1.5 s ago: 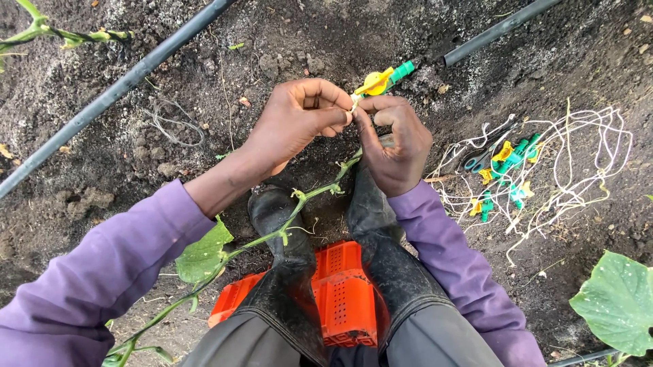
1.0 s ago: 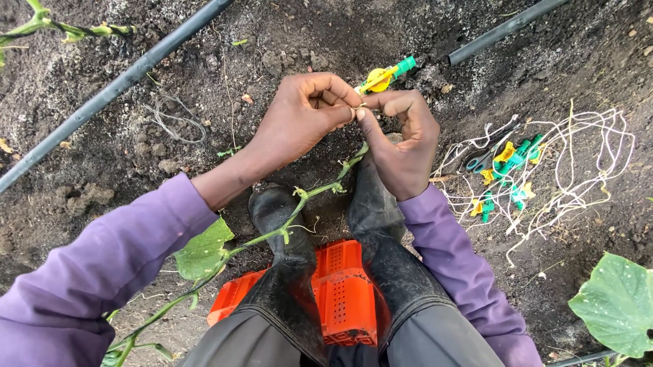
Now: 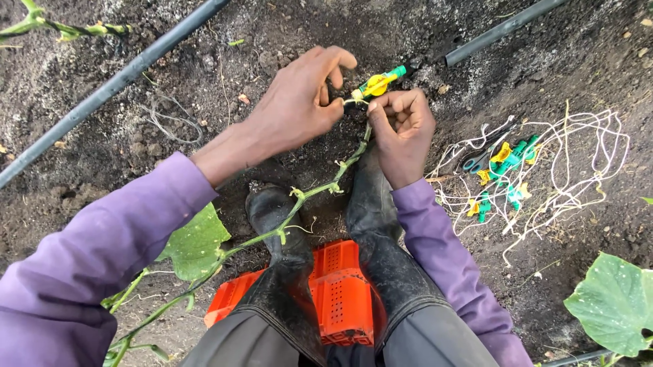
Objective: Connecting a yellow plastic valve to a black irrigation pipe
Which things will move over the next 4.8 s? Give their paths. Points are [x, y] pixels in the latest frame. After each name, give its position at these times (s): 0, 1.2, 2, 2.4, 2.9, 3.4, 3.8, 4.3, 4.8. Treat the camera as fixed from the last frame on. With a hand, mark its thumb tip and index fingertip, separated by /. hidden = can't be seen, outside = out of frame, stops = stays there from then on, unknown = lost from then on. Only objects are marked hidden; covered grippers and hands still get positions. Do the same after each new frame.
yellow and green plastic valve: [379, 84] [391, 103] [390, 110] [389, 106] [391, 105] [388, 106] [390, 105] [392, 109] [393, 110]
black irrigation pipe with tied end: hidden [245, 180] [346, 123] [345, 122] [251, 180] [346, 122] [254, 173] [258, 171] [260, 176]
short white tying string: [357, 98] [365, 114] stops
left hand: [337, 104]/[352, 76] [365, 118]/[365, 126] [364, 121]/[366, 124] [363, 130]/[369, 111] [372, 128]/[372, 129] [372, 123]/[367, 124] [359, 124]/[364, 128] [367, 120]/[369, 127] [367, 125]/[370, 131]
right hand: [373, 103]/[392, 115] [412, 94]/[405, 84] [409, 98]/[407, 89] [411, 95]/[406, 88] [411, 93]/[406, 86] [410, 95]/[405, 89] [411, 94]/[406, 85] stops

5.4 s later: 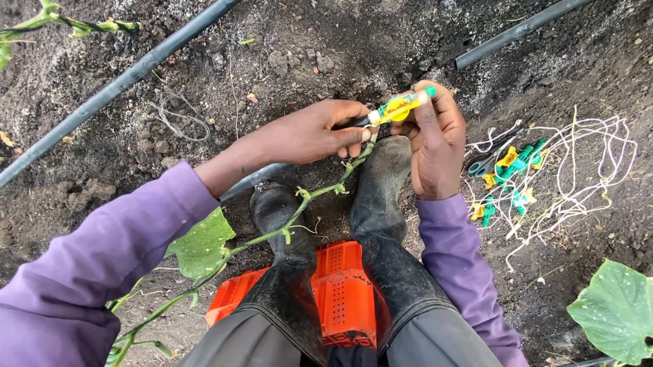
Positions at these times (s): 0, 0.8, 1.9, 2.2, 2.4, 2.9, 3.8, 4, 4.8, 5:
black irrigation pipe with tied end: [257, 178] [360, 123] [266, 173] [265, 174] [266, 176] [265, 176] [272, 163] [281, 163] [287, 166] [284, 170]
black irrigation pipe: [518, 32] [518, 32] [518, 32] [518, 32] [518, 32] [518, 32] [518, 32] [518, 32] [528, 47] [550, 48]
left hand: [371, 137]/[375, 139] [361, 127]/[353, 135] [381, 109]/[383, 117] [386, 119]/[388, 121] [387, 122]/[390, 120] [388, 123]/[391, 121] [390, 101]/[389, 105] [398, 102]/[398, 110] [427, 102]/[415, 113] [442, 121]/[420, 123]
right hand: [423, 95]/[415, 88] [414, 91]/[408, 88] [423, 93]/[414, 86] [433, 97]/[416, 82] [433, 98]/[418, 82] [433, 97]/[418, 84] [455, 111]/[452, 112] [450, 111]/[447, 111] [568, 37]/[518, 42] [626, 11]/[577, 18]

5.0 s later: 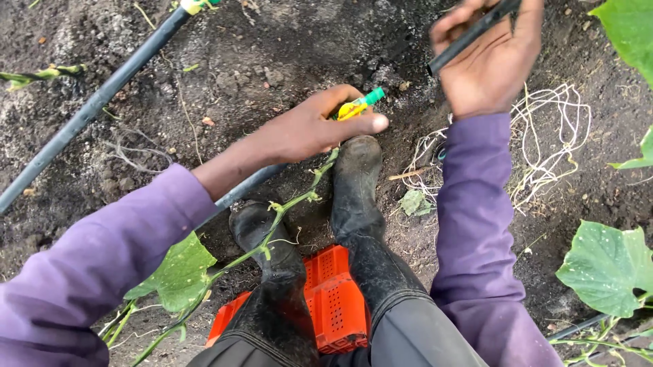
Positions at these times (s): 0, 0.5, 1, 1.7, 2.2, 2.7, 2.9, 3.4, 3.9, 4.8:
yellow and green plastic valve: [355, 107] [355, 103] [368, 97] [370, 93] [377, 98] [379, 99] [385, 95] [375, 87] [370, 91] hidden
black irrigation pipe with tied end: [243, 189] hidden hidden hidden hidden hidden hidden outside outside outside
black irrigation pipe: [471, 35] [476, 32] [459, 24] [460, 15] [463, 24] [468, 21] [474, 17] [499, 11] [497, 7] [486, 4]
left hand: [383, 118]/[369, 122] [372, 114]/[360, 113] [377, 107]/[361, 100] [384, 100]/[366, 91] [386, 104]/[379, 96] [390, 107]/[374, 93] [394, 106]/[377, 84] [391, 88]/[386, 67] [416, 102]/[395, 74] [429, 54]/[412, 52]
right hand: outside/[494, 3] outside/[510, 6] outside/[470, 14] outside/[468, 7] outside/[474, 17] outside/[472, 22] outside/[467, 22] outside/[491, 17] outside/[487, 3] [487, 13]/outside

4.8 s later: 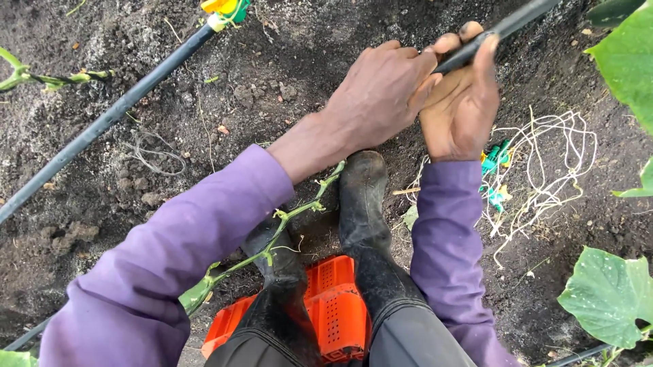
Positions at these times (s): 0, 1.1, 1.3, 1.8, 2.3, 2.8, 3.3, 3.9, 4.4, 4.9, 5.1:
yellow and green plastic valve: hidden hidden hidden hidden [369, 123] [370, 122] [359, 118] [374, 105] [376, 100] [380, 98] [382, 98]
black irrigation pipe with tied end: [29, 335] [29, 335] [29, 335] [29, 335] [29, 335] [79, 303] [69, 303] [67, 301] [68, 306] [62, 315] [63, 317]
black irrigation pipe: [492, 38] [500, 44] [497, 45] [495, 42] [498, 57] [494, 62] [472, 56] [459, 55] [447, 57] stops
left hand: [436, 78]/[421, 76] [437, 90]/[415, 99] [436, 91]/[415, 98] [423, 95]/[418, 92] [400, 143]/[373, 99] [366, 136]/[354, 121] [372, 130]/[368, 115] [388, 110]/[368, 99] [390, 106]/[368, 95] [389, 105]/[367, 93] [390, 104]/[370, 89]
right hand: [493, 45]/[469, 30] [482, 63]/[468, 52] [484, 65]/[465, 51] [528, 41]/[494, 28] [532, 48]/[493, 50] [529, 52]/[496, 43] [530, 25]/[499, 43] [517, 15]/[478, 41] [511, 15]/[473, 42] stops

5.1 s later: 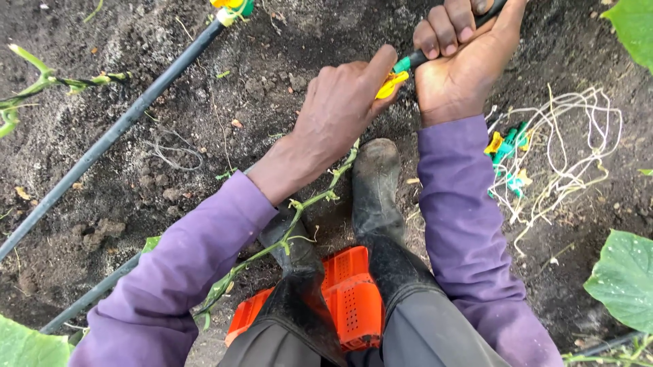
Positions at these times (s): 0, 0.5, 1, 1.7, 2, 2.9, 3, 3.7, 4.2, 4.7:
yellow and green plastic valve: [393, 81] [400, 83] [396, 86] [398, 87] [391, 80] [381, 66] [377, 69] [369, 67] [375, 63] [373, 62]
black irrigation pipe with tied end: [102, 288] [101, 288] [109, 291] [107, 289] [116, 265] [86, 220] [98, 224] [160, 205] [160, 195] [145, 197]
black irrigation pipe: [461, 32] [457, 29] [469, 34] [461, 30] [465, 18] outside outside outside outside outside
left hand: [401, 86]/[380, 72] [410, 97]/[388, 73] [392, 100]/[389, 67] [422, 88]/[413, 43] [415, 69]/[392, 71] [406, 58]/[384, 49] [407, 74]/[382, 56] [370, 83]/[350, 80] [372, 79]/[352, 71] [370, 84]/[352, 70]
right hand: outside/[481, 14] outside/[479, 15] outside/[480, 21] outside/[471, 11] [506, 0]/[468, 6] [436, 50]/[432, 27] [437, 54]/[439, 33] [421, 18]/[420, 37] [414, 14]/[420, 35] [429, 51]/[409, 25]

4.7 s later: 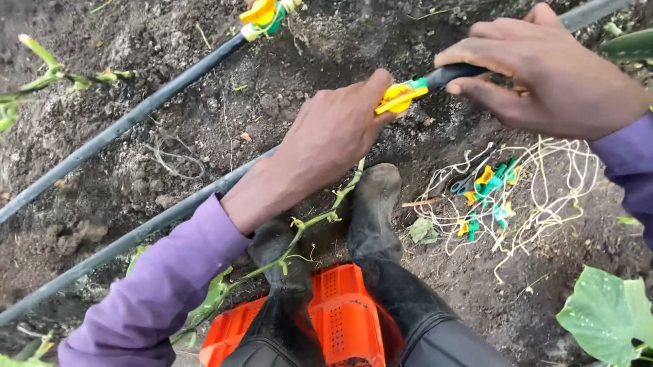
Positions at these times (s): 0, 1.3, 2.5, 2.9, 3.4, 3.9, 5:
yellow and green plastic valve: [400, 97] [401, 110] [408, 118] [415, 121] [413, 125] [414, 123] [402, 102]
black irrigation pipe with tied end: [168, 217] [172, 222] [109, 289] [111, 299] [111, 297] [117, 291] [143, 245]
black irrigation pipe: [531, 39] [531, 50] [509, 54] [508, 59] [519, 56] [528, 57] [494, 49]
left hand: [394, 117]/[379, 102] [390, 126]/[384, 109] [435, 128]/[415, 100] [445, 125]/[443, 89] [438, 122]/[431, 96] [447, 121]/[446, 74] [423, 105]/[408, 83]
right hand: [456, 94]/[437, 67] [443, 114]/[426, 91] [452, 85]/[484, 85] [449, 88]/[472, 87] [418, 62]/[468, 87] [425, 50]/[460, 83] [446, 90]/[436, 66]

